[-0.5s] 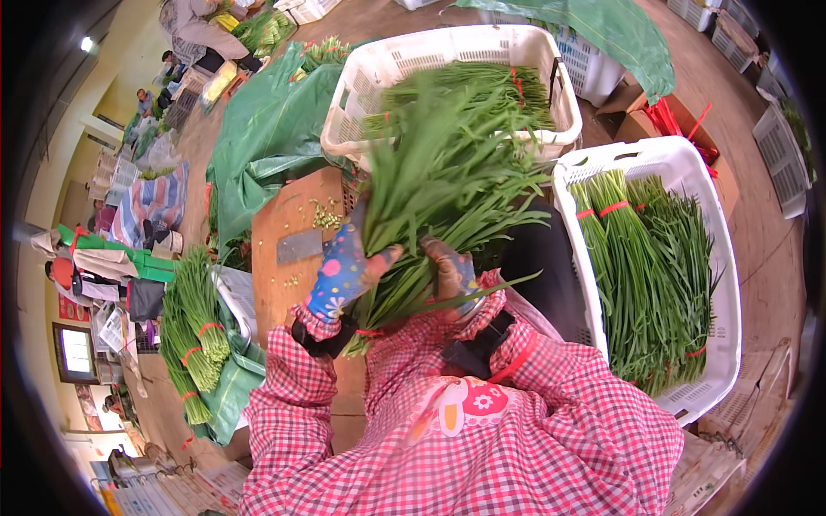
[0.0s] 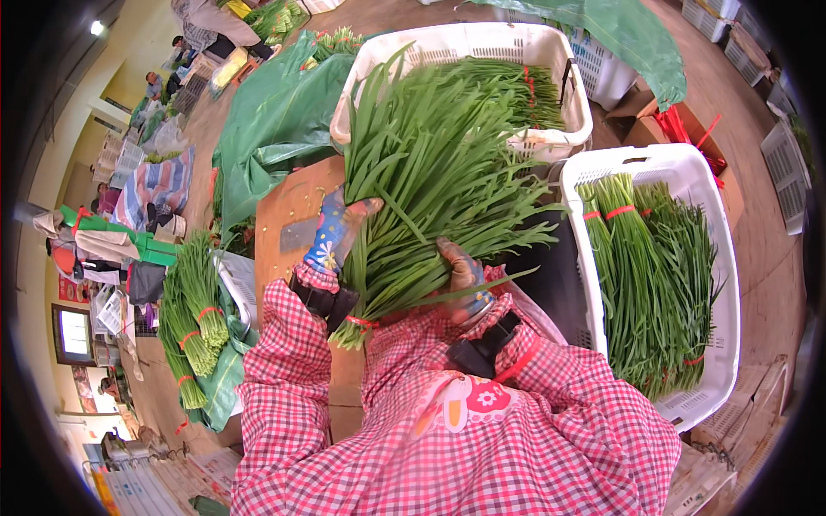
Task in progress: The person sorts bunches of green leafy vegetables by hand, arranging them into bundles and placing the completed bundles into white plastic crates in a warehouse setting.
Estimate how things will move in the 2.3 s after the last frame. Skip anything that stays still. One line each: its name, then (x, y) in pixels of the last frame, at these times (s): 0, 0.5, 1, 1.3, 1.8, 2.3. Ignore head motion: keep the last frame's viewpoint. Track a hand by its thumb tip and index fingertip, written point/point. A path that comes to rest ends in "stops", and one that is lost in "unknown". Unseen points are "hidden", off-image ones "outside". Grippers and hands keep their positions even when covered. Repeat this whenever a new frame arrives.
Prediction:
bunch of green chives with red band: (413, 200) (413, 191) (410, 177) (419, 169) (418, 178) (419, 178)
left hand: (376, 198)/(374, 177) (356, 188)/(357, 163) (349, 199)/(342, 170) (364, 190)/(360, 164) (354, 187)/(357, 168) (353, 190)/(359, 173)
right hand: (442, 238)/(429, 239) (446, 244)/(435, 238) (463, 316)/(459, 302) (434, 248)/(419, 219) (451, 252)/(438, 228) (462, 205)/(472, 185)

